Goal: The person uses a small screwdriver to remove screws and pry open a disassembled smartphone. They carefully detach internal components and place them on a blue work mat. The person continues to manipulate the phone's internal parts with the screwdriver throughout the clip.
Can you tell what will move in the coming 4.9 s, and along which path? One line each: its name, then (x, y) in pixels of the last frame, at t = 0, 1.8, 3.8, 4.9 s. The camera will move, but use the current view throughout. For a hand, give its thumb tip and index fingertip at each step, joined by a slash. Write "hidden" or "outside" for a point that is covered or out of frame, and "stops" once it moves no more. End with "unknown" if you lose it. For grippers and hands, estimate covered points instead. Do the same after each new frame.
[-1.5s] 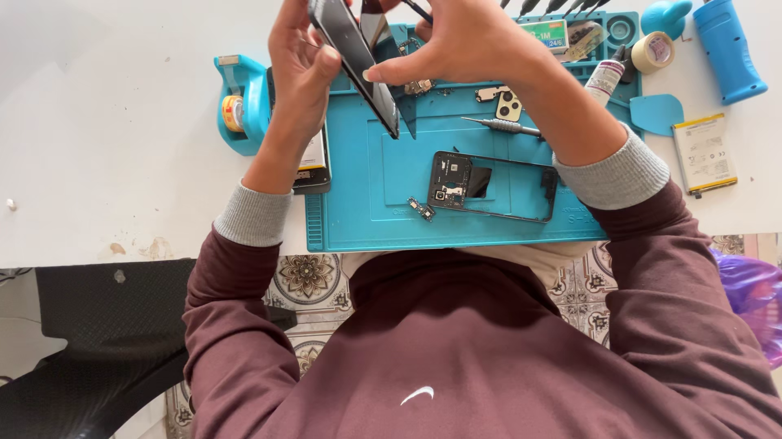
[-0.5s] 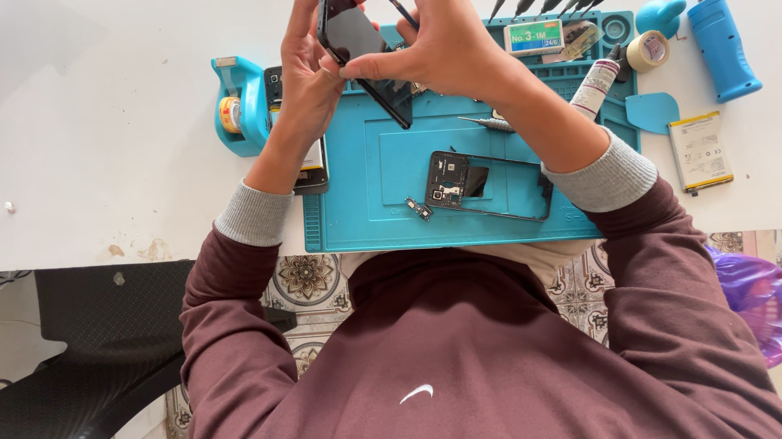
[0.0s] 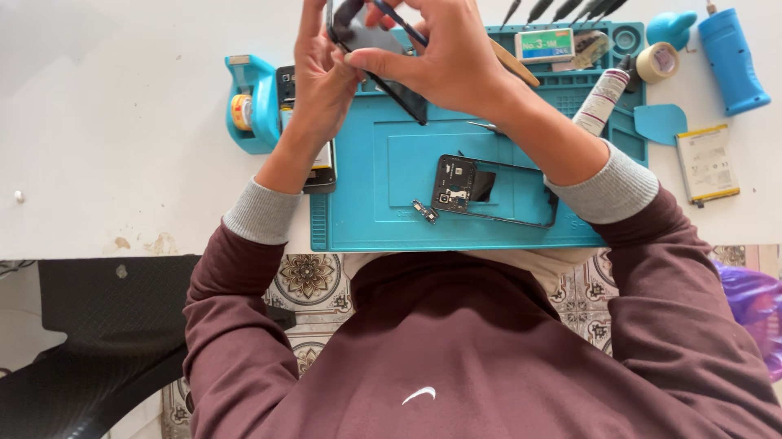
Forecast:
open smartphone chassis with screen: (376, 51) (362, 23) (326, 46) (383, 98)
thin blue-handled pry tool: (397, 19) hidden (432, 26) (436, 23)
phone motherboard: (420, 81) (420, 81) (418, 74) (393, 32)
left hand: (355, 42)/outside (320, 7)/outside (299, 1)/outside (334, 28)/(415, 50)
right hand: (359, 61)/(385, 23) (398, 1)/(409, 13) (403, 71)/(434, 38) (416, 30)/(414, 22)

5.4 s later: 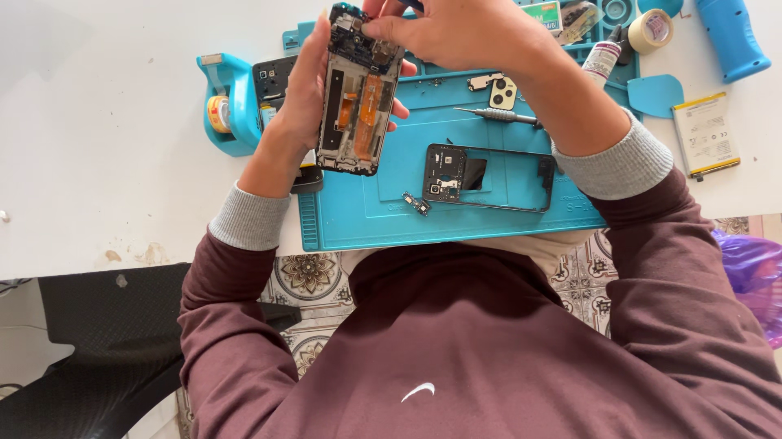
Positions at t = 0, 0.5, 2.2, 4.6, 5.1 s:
open smartphone chassis with screen: (359, 94) (363, 91) (356, 82) (333, 70) (337, 71)
thin blue-handled pry tool: (413, 5) hidden hidden (353, 18) (357, 15)
phone motherboard: (364, 39) hidden (355, 30) (316, 18) (320, 20)
left hand: (314, 30)/(395, 31) (327, 32)/(394, 41) (305, 15)/(380, 28) (326, 31)/(347, 17) (340, 42)/(354, 23)

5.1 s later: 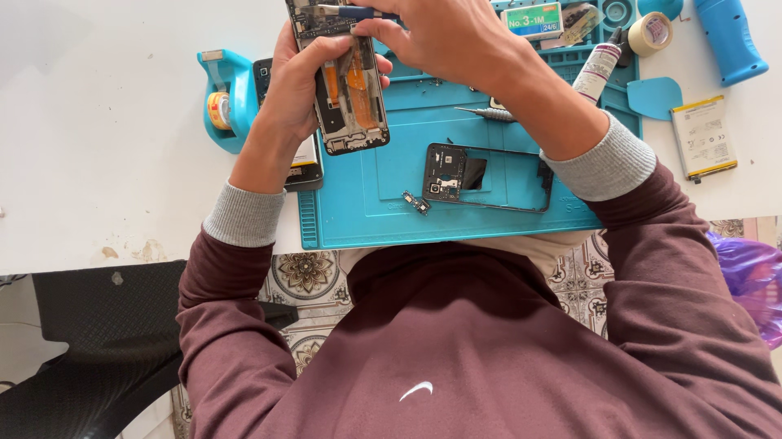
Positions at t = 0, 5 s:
left hand: (343, 39)/(358, 20) (338, 23)/(328, 16)
right hand: (371, 30)/(360, 3) (375, 14)/(378, 14)

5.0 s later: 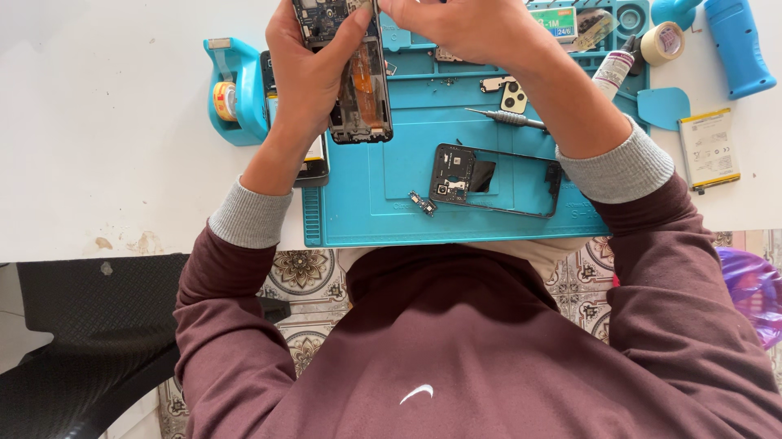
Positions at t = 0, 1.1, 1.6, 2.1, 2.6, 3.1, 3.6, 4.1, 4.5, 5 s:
open smartphone chassis with screen: (347, 61) (373, 63) (375, 28) (436, 52) (471, 77) (464, 102) stops
phone motherboard: (330, 17) (354, 11) outside (392, 16) (415, 60) (403, 94) stops
left hand: (358, 17)/(348, 10) (344, 12)/outside outside (381, 44)/outside (404, 73)/(388, 6) (398, 69)/(379, 47) (399, 70)/(382, 52) (396, 69)/(386, 63) (404, 69)/(379, 51) (404, 69)/(384, 57)

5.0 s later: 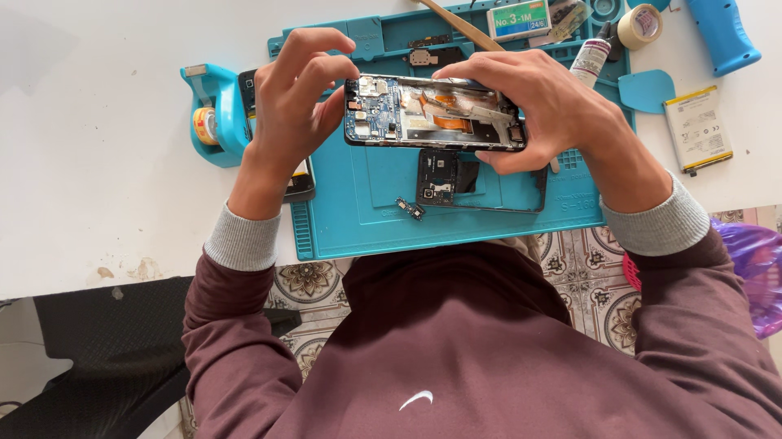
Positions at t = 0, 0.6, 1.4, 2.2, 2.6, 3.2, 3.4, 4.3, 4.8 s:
open smartphone chassis with screen: (434, 112) (432, 111) (429, 114) (422, 118) (421, 118) (421, 117) (419, 111) (409, 48) (334, 65)
phone motherboard: (374, 109) (372, 106) (373, 109) (366, 118) (366, 118) (370, 123) (366, 116) (350, 33) (281, 47)
left hand: (370, 82)/(347, 73) (362, 77)/(341, 69) (356, 77)/(353, 77) (381, 107)/(386, 99) (387, 113)/(384, 105) (388, 121)/(380, 114) (387, 106)/(377, 97) (399, 112)/(402, 50) (311, 48)/(356, 32)
right hand: (489, 153)/(443, 71) (485, 152)/(441, 70) (478, 155)/(436, 74) (472, 157)/(432, 73) (469, 157)/(430, 73) (470, 153)/(433, 74) (462, 152)/(434, 67) (447, 111)/(478, 15) (409, 224)/(399, 183)

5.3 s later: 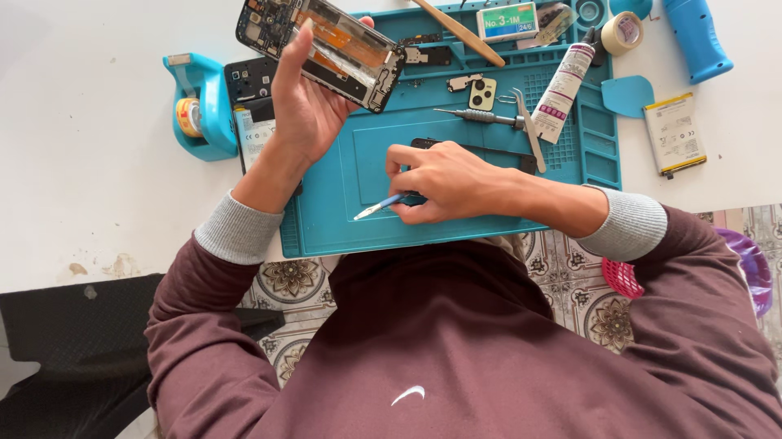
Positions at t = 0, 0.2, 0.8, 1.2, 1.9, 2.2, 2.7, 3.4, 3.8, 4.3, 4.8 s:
open smartphone chassis with screen: (320, 46) (325, 46) (338, 53) (344, 33) (347, 28) (345, 26) (349, 31) (335, 21) (338, 24) (352, 31) (359, 31)
thin blue-handled pry tool: (390, 201) (406, 186) (451, 75) (450, 67) (447, 81) (446, 100) (467, 86) (442, 72) (450, 59) (472, 41) (459, 65)
phone motherboard: (269, 21) (272, 15) (291, 15) outside outside outside outside outside outside outside outside
small charging-port circuit board: (412, 199) (410, 178) (402, 101) (408, 82) (408, 85) (409, 86) (411, 90) (411, 81) (427, 95) (417, 78) (413, 84)
left hand: (302, 35)/(347, 13) (332, 41)/(349, 13) (352, 55)/(363, 33) (363, 64)/(347, 23) (378, 78)/(348, 22) (379, 81)/(349, 23) (383, 84)/(354, 26) (383, 82)/(336, 12) (389, 89)/(336, 18) (387, 88)/(352, 31) (389, 94)/(360, 31)
right hand: (399, 210)/(401, 200) (406, 195)/(395, 186) (414, 117)/(416, 92) (420, 99)/(416, 81) (420, 97)/(418, 86) (437, 93)/(424, 82) (427, 94)/(430, 73) (422, 98)/(412, 70) (424, 86)/(440, 73) (430, 78)/(439, 72) (428, 85)/(424, 69)

